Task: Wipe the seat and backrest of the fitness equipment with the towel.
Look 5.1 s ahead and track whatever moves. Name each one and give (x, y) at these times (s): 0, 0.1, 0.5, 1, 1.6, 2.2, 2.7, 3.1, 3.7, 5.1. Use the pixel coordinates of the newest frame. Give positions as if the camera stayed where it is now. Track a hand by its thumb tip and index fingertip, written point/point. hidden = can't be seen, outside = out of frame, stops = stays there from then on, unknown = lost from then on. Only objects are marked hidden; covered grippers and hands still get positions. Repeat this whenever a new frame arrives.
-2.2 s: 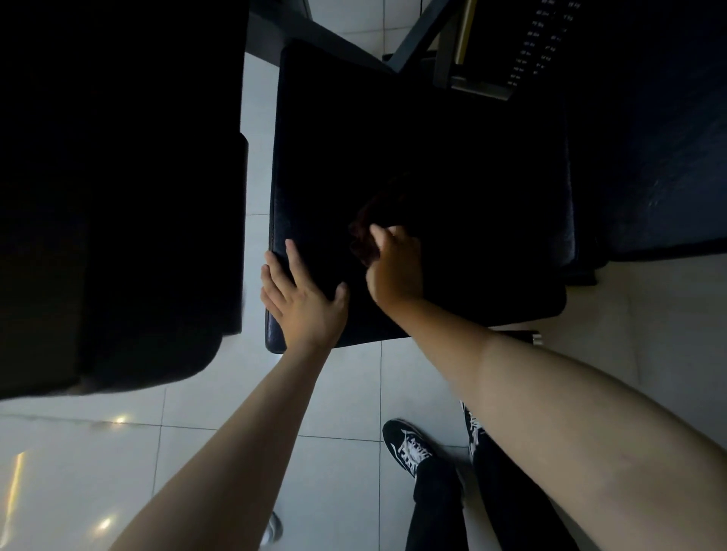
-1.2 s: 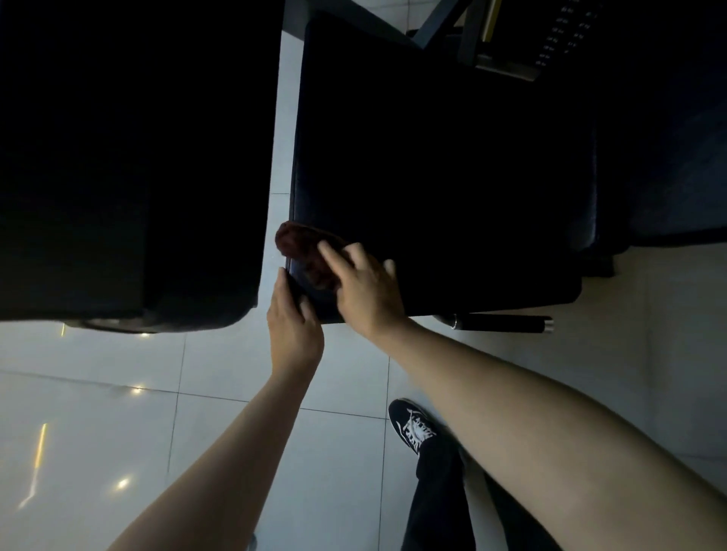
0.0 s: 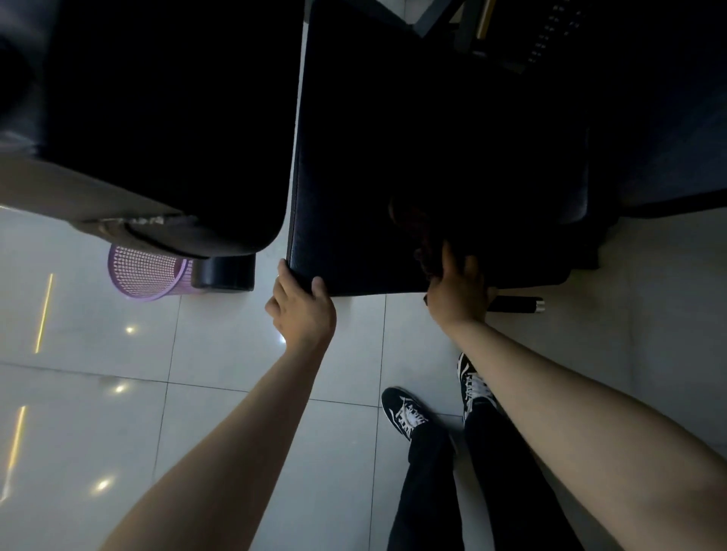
dark brown towel: (418, 233) (425, 232) (294, 263) (498, 250) (441, 246) (550, 255) (557, 261) (560, 243) (513, 300) (562, 306)
left hand: (313, 281)/(278, 262) (311, 282)/(278, 263) (284, 284)/(294, 273) (319, 286)/(276, 283) (415, 290)/(398, 252) (475, 298)/(457, 262) (513, 295)/(498, 245) (510, 298)/(495, 247) (480, 297)/(482, 280) (574, 322)/(560, 304)
right hand: (438, 277)/(451, 239) (433, 270)/(452, 238) (319, 284)/(305, 239) (482, 296)/(492, 257) (465, 288)/(464, 243) (531, 301)/(543, 260) (559, 285)/(565, 244) (559, 256)/(571, 245) (500, 305)/(505, 298) (576, 310)/(562, 296)

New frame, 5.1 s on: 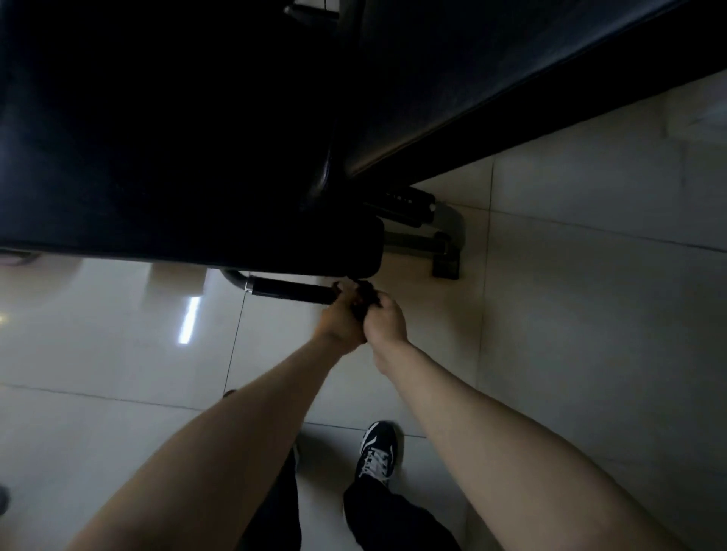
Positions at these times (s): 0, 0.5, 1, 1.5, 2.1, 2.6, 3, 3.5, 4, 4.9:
dark brown towel: (360, 298) (583, 303) outside outside outside outside (425, 22) (342, 27) (333, 65) (367, 55)
left hand: (365, 315)/(361, 297) (610, 281)/(562, 255) outside outside outside outside (421, 38)/(409, 40) (341, 40)/(330, 47) (336, 47)/(320, 38) (371, 72)/(355, 64)
right hand: (371, 303)/(365, 288) (621, 304)/(614, 270) outside outside outside outside outside (346, 34)/(324, 25) (343, 89)/(320, 63) (367, 52)/(355, 53)

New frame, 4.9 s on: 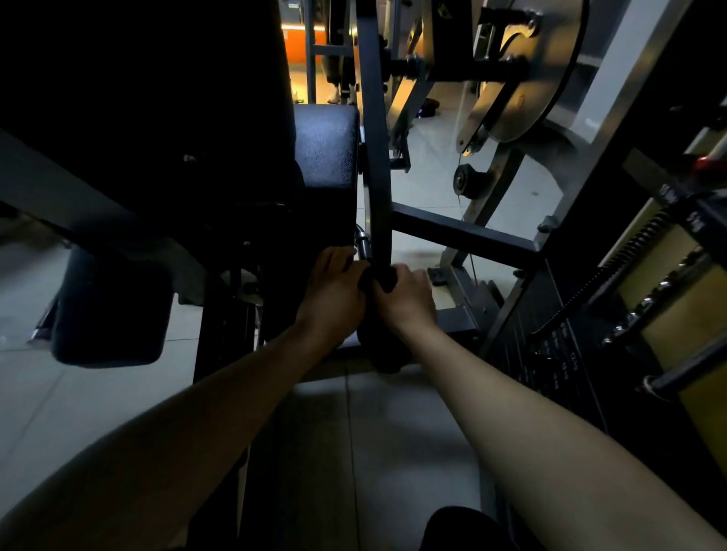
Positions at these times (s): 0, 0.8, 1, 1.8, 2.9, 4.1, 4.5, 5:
dark brown towel: (382, 286) (383, 342) (375, 330) (334, 267) (320, 308) (285, 322) (222, 337) (28, 308)
left hand: (353, 289)/(359, 274) (351, 298)/(352, 276) (352, 295)/(353, 275) (291, 320)/(267, 281) (291, 316)/(272, 277) (259, 317)/(270, 289) (195, 327)/(206, 312) (21, 299)/(15, 293)
right hand: (371, 275)/(382, 278) (374, 313)/(394, 340) (375, 302)/(375, 321) (309, 277)/(310, 265) (302, 320)/(307, 312) (281, 337)/(290, 322) (215, 340)/(208, 336) (127, 342)/(125, 307)

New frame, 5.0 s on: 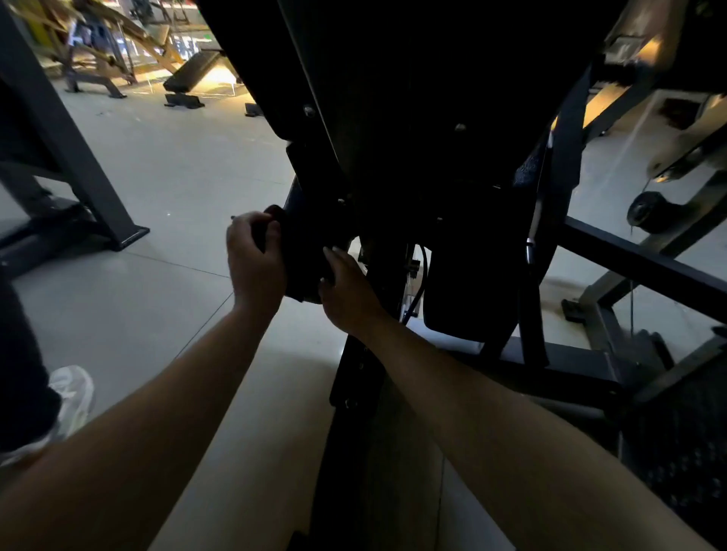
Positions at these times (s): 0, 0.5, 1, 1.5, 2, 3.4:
dark brown towel: (273, 233) (285, 248) (283, 255) (294, 281) (377, 295) (360, 347)
left hand: (272, 225)/(267, 220) (320, 247)/(314, 223) (308, 252)/(294, 218) (322, 298)/(324, 266) (396, 304)/(389, 276) (367, 356)/(350, 348)
right hand: (323, 279)/(324, 251) (332, 273)/(330, 261) (348, 275)/(337, 254) (371, 297)/(352, 280) (402, 335)/(395, 333) (389, 350)/(377, 347)

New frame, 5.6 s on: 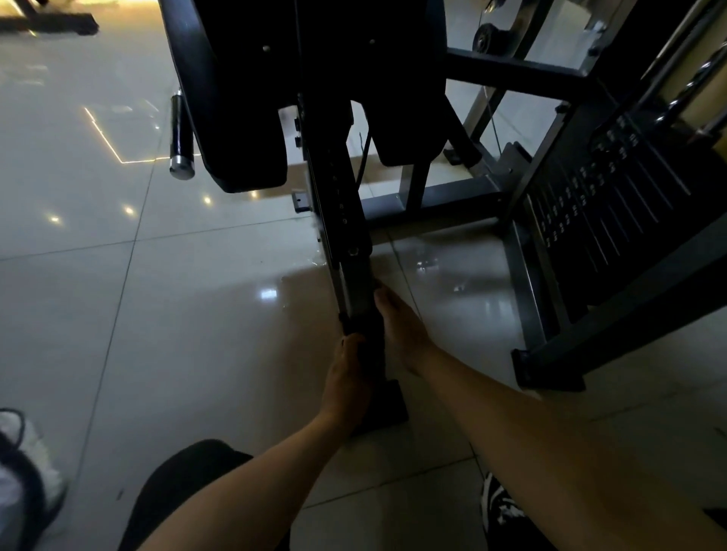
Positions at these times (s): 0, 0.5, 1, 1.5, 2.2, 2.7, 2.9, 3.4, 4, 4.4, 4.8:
dark brown towel: (361, 337) (357, 305) (368, 373) (355, 338) hidden hidden hidden hidden hidden outside outside
left hand: (373, 361)/(368, 333) (374, 315)/(342, 296) (369, 356)/(355, 361) (380, 343)/(359, 345) unknown
right hand: (375, 287)/(366, 281) (383, 294)/(368, 298) (384, 326)/(373, 360) (398, 300)/(393, 313) unknown

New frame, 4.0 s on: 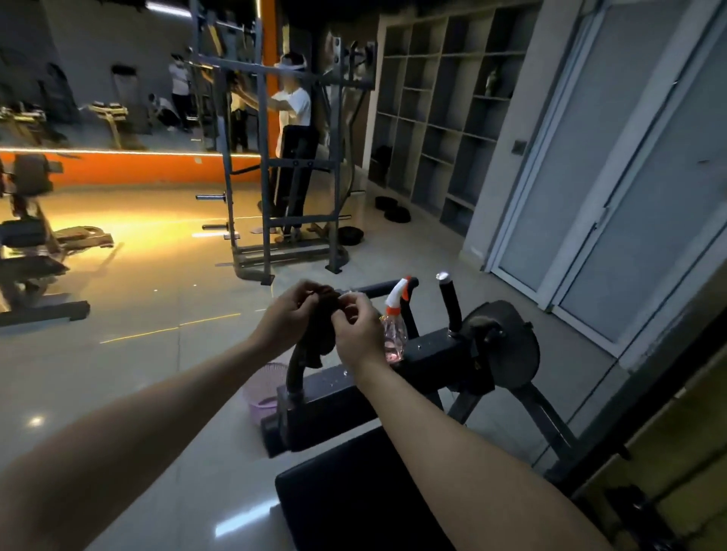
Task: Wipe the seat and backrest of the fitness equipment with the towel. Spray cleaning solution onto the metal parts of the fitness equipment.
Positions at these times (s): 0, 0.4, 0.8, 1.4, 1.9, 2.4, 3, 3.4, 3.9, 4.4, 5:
dark brown towel: (319, 324) (342, 277) (368, 275) (365, 286) (406, 290) (409, 298) (391, 308) (361, 324) (295, 330) (270, 351) (264, 326)
pink spray bottle: (392, 327) (392, 327) (392, 328) (402, 337) (420, 350) (432, 369) (426, 407) (383, 450) (331, 465) (253, 447) (268, 397)
left hand: (318, 298)/(325, 293) (345, 260)/(354, 258) (365, 254)/(369, 258) (376, 260)/(377, 267) (415, 263)/(423, 266) (432, 281)/(451, 270) (413, 291)/(426, 291) (385, 311)/(388, 316) (325, 310)/(325, 329) (294, 327)/(320, 329) (287, 306)/(304, 306)
right hand: (337, 309)/(334, 300) (363, 264)/(359, 261) (382, 277)/(385, 263) (375, 300)/(402, 275) (415, 299)/(441, 287) (422, 315)/(423, 298) (410, 332)/(428, 322) (376, 361)/(398, 347) (322, 377)/(356, 355) (247, 369)/(271, 354) (259, 329)/(289, 317)

